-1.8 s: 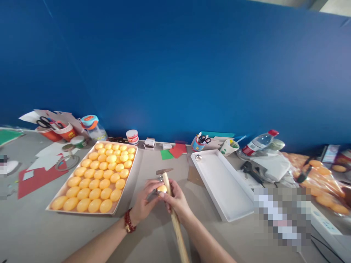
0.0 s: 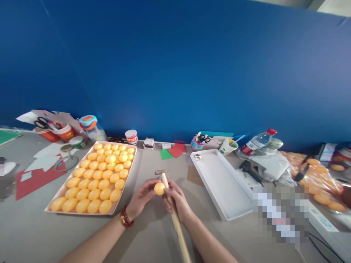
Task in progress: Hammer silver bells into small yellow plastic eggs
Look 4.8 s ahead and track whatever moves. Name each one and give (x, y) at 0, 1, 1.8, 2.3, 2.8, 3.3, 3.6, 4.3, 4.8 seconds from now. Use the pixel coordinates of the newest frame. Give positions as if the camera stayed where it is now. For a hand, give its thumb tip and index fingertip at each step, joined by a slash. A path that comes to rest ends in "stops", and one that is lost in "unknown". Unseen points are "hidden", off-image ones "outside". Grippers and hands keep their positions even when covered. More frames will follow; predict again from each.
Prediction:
left hand: (155, 190)/(158, 182) (155, 191)/(158, 182) (159, 199)/(162, 185) (160, 199)/(162, 187) (158, 195)/(161, 185) (160, 198)/(164, 187) (158, 195)/(161, 182) stops

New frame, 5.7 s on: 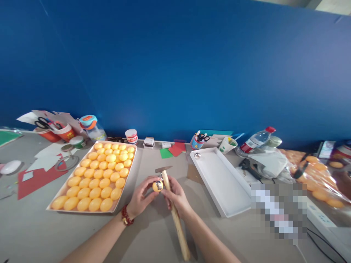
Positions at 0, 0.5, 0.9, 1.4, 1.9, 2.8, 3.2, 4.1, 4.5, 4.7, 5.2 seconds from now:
yellow plastic egg with silver bell: (157, 186) (157, 187) (161, 193) (161, 190) (160, 190) (160, 189) (160, 191) (157, 192) stops
left hand: (156, 192)/(158, 181) (156, 192)/(159, 181) (160, 196)/(164, 187) (158, 196)/(159, 180) (157, 196)/(158, 180) (159, 194)/(161, 183) (160, 195)/(164, 183) (159, 197)/(162, 184) stops
right hand: (162, 189)/(163, 179) (164, 186)/(163, 180) (162, 187)/(162, 182) (165, 185)/(164, 180) (165, 185)/(163, 181) (163, 186)/(163, 181) (162, 187)/(162, 182) (162, 193)/(166, 179) (164, 195)/(166, 179) stops

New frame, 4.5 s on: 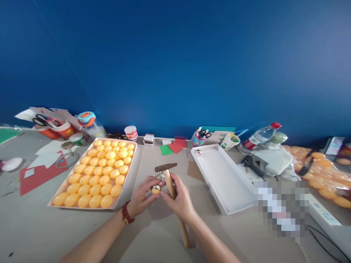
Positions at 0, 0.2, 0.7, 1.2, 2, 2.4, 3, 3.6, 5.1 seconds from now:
left hand: (158, 195)/(162, 182) (158, 195)/(162, 183) (158, 195)/(161, 183) (159, 195)/(161, 186) (159, 195)/(159, 184) (159, 197)/(160, 185) (161, 201)/(163, 188) (160, 202)/(163, 192) (157, 197)/(158, 187)
right hand: (163, 193)/(166, 177) (163, 193)/(165, 177) (163, 194)/(163, 178) (165, 196)/(162, 178) (163, 193)/(163, 178) (166, 196)/(162, 180) (166, 200)/(160, 182) (166, 201)/(159, 185) (166, 196)/(162, 182)

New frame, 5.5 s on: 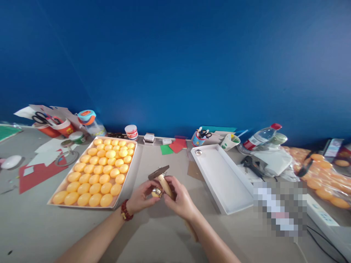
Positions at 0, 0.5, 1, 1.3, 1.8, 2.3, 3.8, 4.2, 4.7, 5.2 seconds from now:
wooden-handled hammer: (174, 202) (174, 201) (175, 202) (175, 202) (175, 202) (176, 200) (176, 197) stops
yellow plastic egg with silver bell: (156, 193) (157, 193) (157, 194) (157, 195) (157, 195) (154, 187) (151, 182) (150, 179) stops
left hand: (158, 199)/(160, 189) (159, 201)/(161, 189) (160, 200)/(163, 191) (160, 200)/(164, 192) (160, 200)/(164, 192) (156, 191)/(157, 183) (152, 185)/(154, 176) (150, 179)/(151, 173) stops
right hand: (167, 196)/(162, 182) (167, 196)/(163, 182) (166, 195)/(162, 182) (167, 196)/(162, 182) (166, 196)/(162, 181) (165, 186)/(164, 180) (167, 189)/(166, 182) stops

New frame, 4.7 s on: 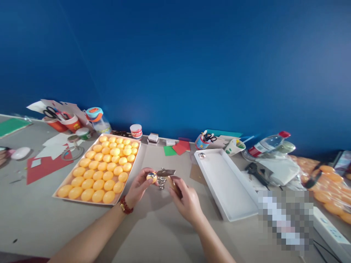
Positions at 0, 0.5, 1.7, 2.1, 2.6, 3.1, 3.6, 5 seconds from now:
wooden-handled hammer: (180, 197) (178, 198) (180, 197) (178, 199) (181, 200) (178, 206) stops
yellow plastic egg with silver bell: (152, 178) (152, 179) (153, 177) (153, 179) (159, 188) (161, 193) stops
left hand: (152, 179)/(153, 173) (153, 180)/(154, 173) (152, 180)/(154, 172) (153, 181)/(154, 173) (158, 196)/(162, 184) (162, 202)/(166, 189) (163, 206)/(167, 190) (161, 202)/(166, 186)
right hand: (172, 189)/(170, 181) (171, 190)/(169, 183) (173, 189)/(170, 180) (172, 190)/(169, 182) (169, 188)/(173, 180) (166, 191)/(167, 180) (165, 194)/(167, 181) (167, 190)/(165, 182)

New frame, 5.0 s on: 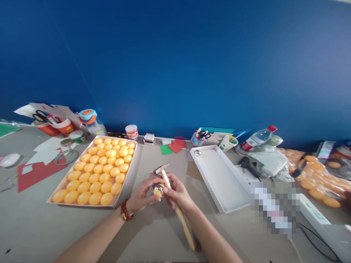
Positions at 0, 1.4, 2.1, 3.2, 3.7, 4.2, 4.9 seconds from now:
left hand: (159, 199)/(163, 183) (162, 198)/(165, 186) (157, 191)/(162, 181) stops

